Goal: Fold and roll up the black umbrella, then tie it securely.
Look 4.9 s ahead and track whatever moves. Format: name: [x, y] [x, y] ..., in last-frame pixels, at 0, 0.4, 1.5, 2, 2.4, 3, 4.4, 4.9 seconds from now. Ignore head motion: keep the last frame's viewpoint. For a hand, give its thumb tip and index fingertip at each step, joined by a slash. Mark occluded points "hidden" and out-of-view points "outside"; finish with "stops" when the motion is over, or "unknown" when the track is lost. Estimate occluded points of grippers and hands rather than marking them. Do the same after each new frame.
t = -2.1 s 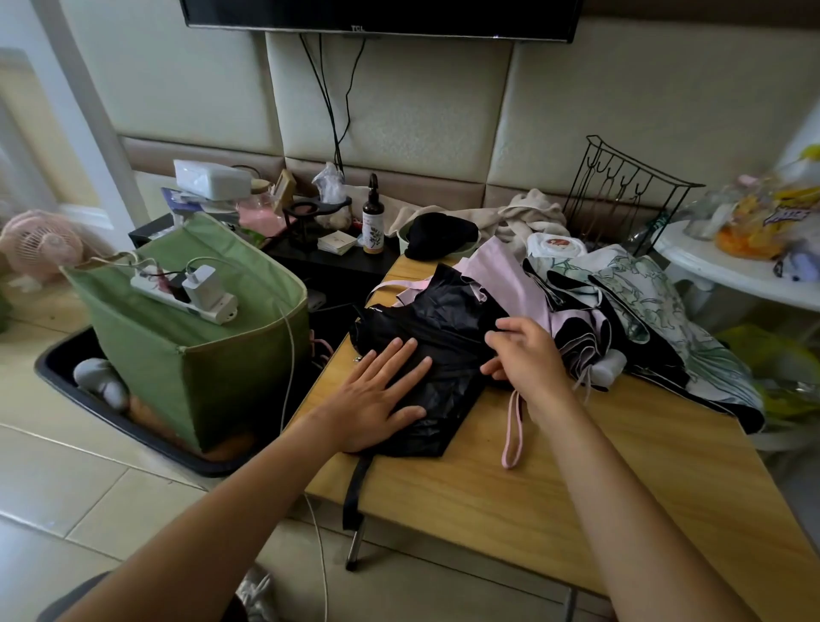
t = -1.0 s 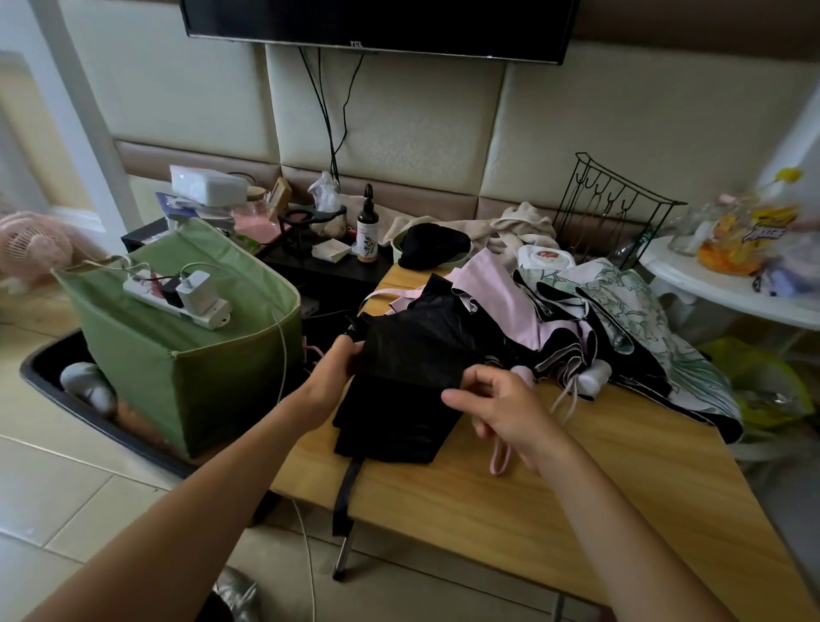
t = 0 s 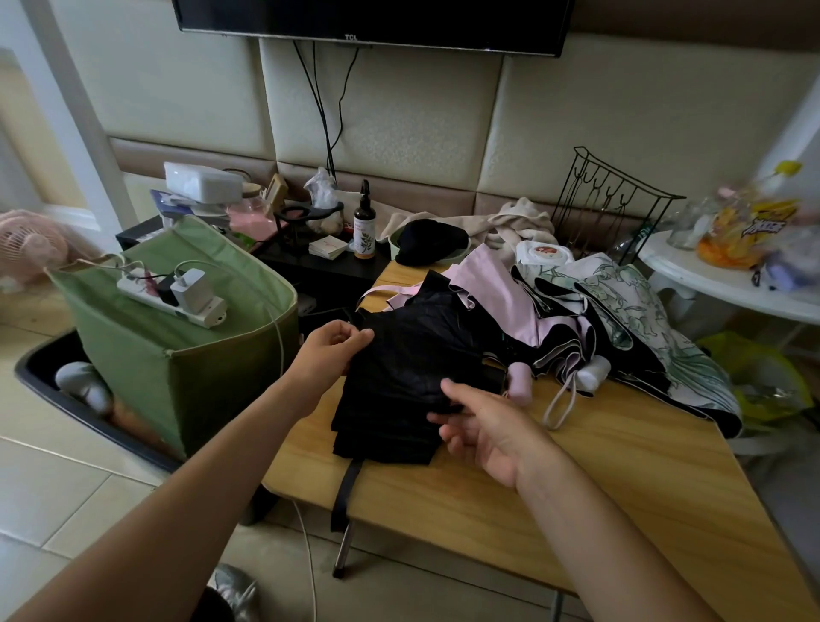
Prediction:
black folding umbrella: [410, 367] [410, 369] [423, 361] [428, 361] [425, 365] [424, 366] [418, 364] [416, 368]
left hand: [371, 331]/[364, 345] [377, 370]/[358, 353] [409, 398]/[413, 391] [407, 400]/[414, 381] [387, 400]/[410, 349] [401, 400]/[414, 353] [405, 415]/[396, 347] [408, 414]/[389, 352]
right hand: [436, 389]/[443, 401] [426, 425]/[433, 426] [464, 382]/[449, 380] [446, 384]/[466, 389] [418, 401]/[433, 409] [453, 366]/[464, 387] [464, 338]/[456, 333] [442, 351]/[459, 346]

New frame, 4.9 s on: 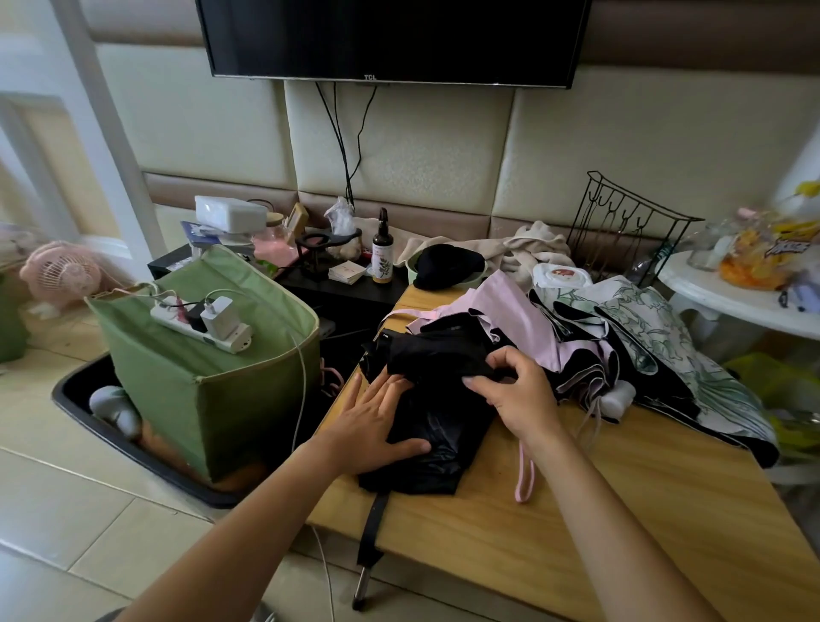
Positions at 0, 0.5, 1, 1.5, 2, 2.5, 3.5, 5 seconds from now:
left hand: [431, 440]/[411, 378] [386, 349]/[414, 367] [404, 393]/[411, 382] [406, 392]/[415, 381] [397, 396]/[387, 379] [436, 436]/[438, 387] [437, 443]/[441, 388] [391, 357]/[392, 364]
right hand: [464, 378]/[481, 372] [459, 428]/[461, 417] [472, 397]/[502, 415] [466, 409]/[488, 408] [466, 437]/[466, 443] [473, 415]/[481, 434] [491, 366]/[477, 357] [475, 389]/[483, 391]

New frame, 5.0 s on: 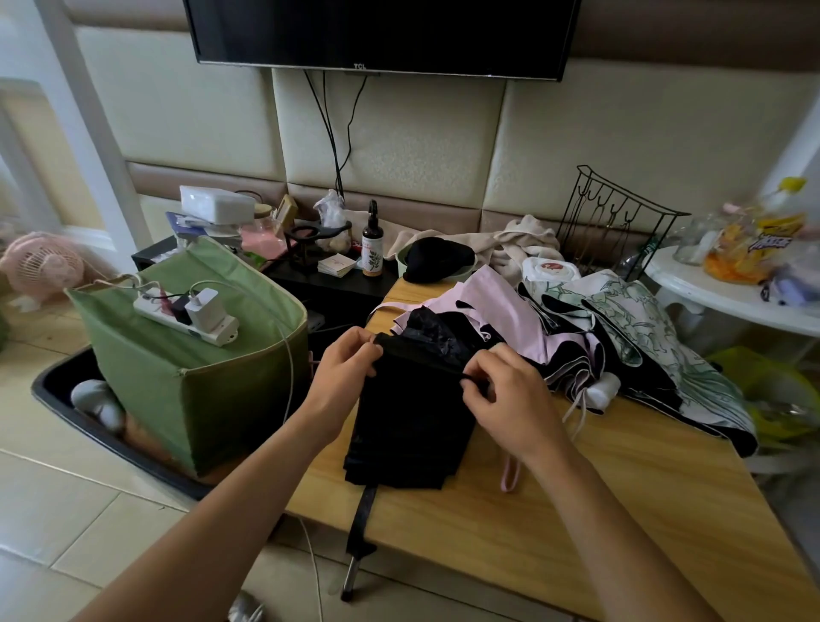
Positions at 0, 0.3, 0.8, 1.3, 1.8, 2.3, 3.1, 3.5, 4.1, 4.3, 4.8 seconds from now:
black folding umbrella: [415, 395] [412, 397] [430, 393] [435, 394] [432, 399] [416, 410] [412, 413] [413, 411] [411, 416] stops
left hand: [378, 348]/[379, 356] [376, 365]/[363, 362] [416, 408]/[417, 374] [431, 425]/[423, 366] [434, 425]/[421, 366] [398, 344]/[382, 347] [401, 350]/[391, 371] [390, 339]/[388, 352] [375, 347]/[386, 354] [386, 347]/[390, 361] [393, 350]/[383, 380]
right hand: [461, 381]/[470, 383] [449, 412]/[448, 408] [450, 424]/[437, 430] [460, 360]/[486, 351] [448, 368]/[458, 369] [453, 377]/[458, 384] [451, 382]/[460, 395] [451, 374]/[462, 389] [460, 380]/[462, 381] [464, 375]/[463, 373] [468, 372]/[464, 380]

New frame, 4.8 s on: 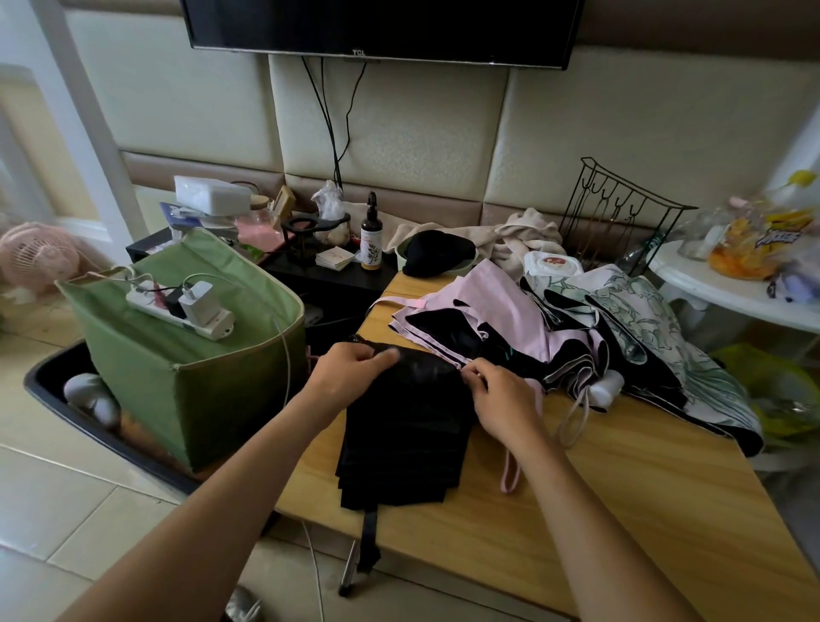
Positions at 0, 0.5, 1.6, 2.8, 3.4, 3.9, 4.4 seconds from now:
left hand: [392, 346]/[381, 377] [370, 346]/[374, 363] [361, 352]/[351, 340] [404, 409]/[387, 349] [406, 426]/[374, 348] [407, 394]/[406, 350] [408, 399]/[400, 358]
right hand: [468, 369]/[465, 376] [473, 368]/[472, 367] [435, 387]/[437, 385] [407, 371]/[418, 341] [401, 397]/[421, 343] [403, 401]/[421, 343] [413, 405]/[442, 367]

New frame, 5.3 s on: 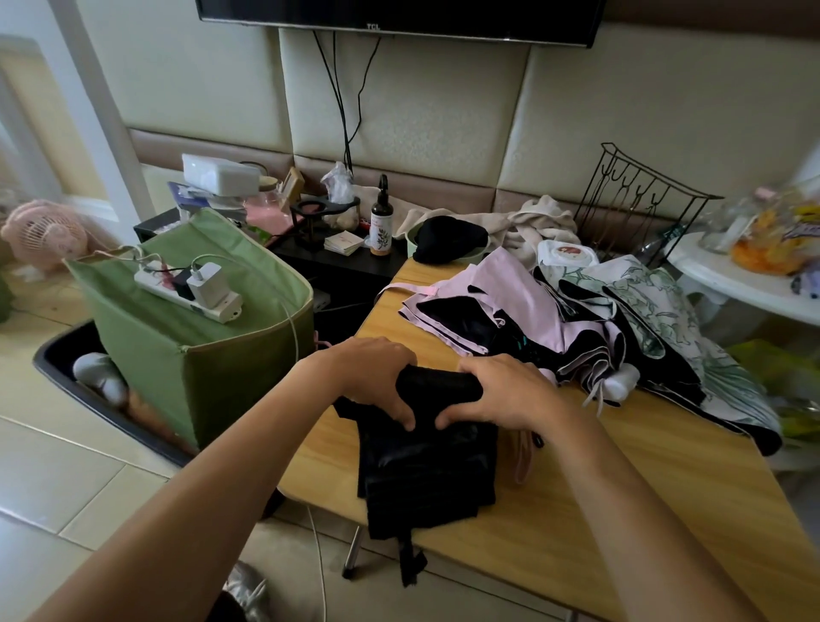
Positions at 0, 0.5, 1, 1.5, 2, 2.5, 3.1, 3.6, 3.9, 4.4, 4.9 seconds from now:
black folding umbrella: [429, 417] [446, 399] [439, 387] [432, 383] [425, 378] [430, 387] [418, 379] [420, 384] [423, 384] [430, 384] [440, 389]
left hand: [416, 424]/[408, 380] [427, 409]/[419, 368] [405, 386]/[396, 369] [404, 393]/[396, 368] [400, 387]/[395, 370] [404, 406]/[400, 387] [392, 398]/[390, 384] [395, 399]/[377, 380] [398, 412]/[388, 395] [403, 412]/[397, 386] [423, 403]/[416, 370]
right hand: [431, 421]/[460, 388] [477, 417]/[482, 392] [472, 389]/[481, 369] [459, 382]/[478, 371] [456, 386]/[459, 337] [453, 392]/[470, 370] [439, 386]/[436, 343] [437, 398]/[443, 349] [457, 389]/[465, 374] [468, 393]/[468, 382] [478, 401]/[481, 391]

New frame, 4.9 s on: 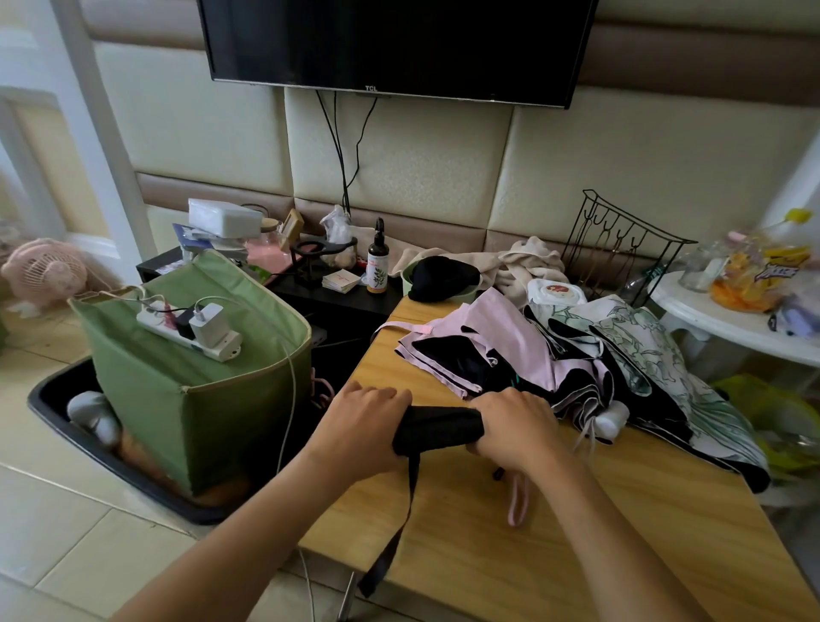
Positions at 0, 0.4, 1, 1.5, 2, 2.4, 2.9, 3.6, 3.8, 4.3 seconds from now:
black folding umbrella: [436, 428] [428, 438] [425, 438] [426, 443] [422, 414] [408, 393] [407, 380] [430, 381] [433, 369] [417, 374]
left hand: [419, 442]/[412, 409] [425, 443]/[408, 411] [406, 472]/[411, 429] [417, 468]/[403, 429] [415, 464]/[403, 450] [418, 441]/[403, 440] [422, 428]/[416, 423] [440, 425]/[432, 433] [426, 420]/[403, 412] [426, 408]/[415, 414]
right hand: [473, 440]/[476, 430] [421, 468]/[429, 357] [442, 433]/[446, 426] [447, 461]/[455, 441] [460, 415]/[444, 350] [414, 401]/[427, 441] [423, 400]/[425, 420] [427, 390]/[434, 406] [412, 386]/[425, 402] [426, 387]/[429, 397]

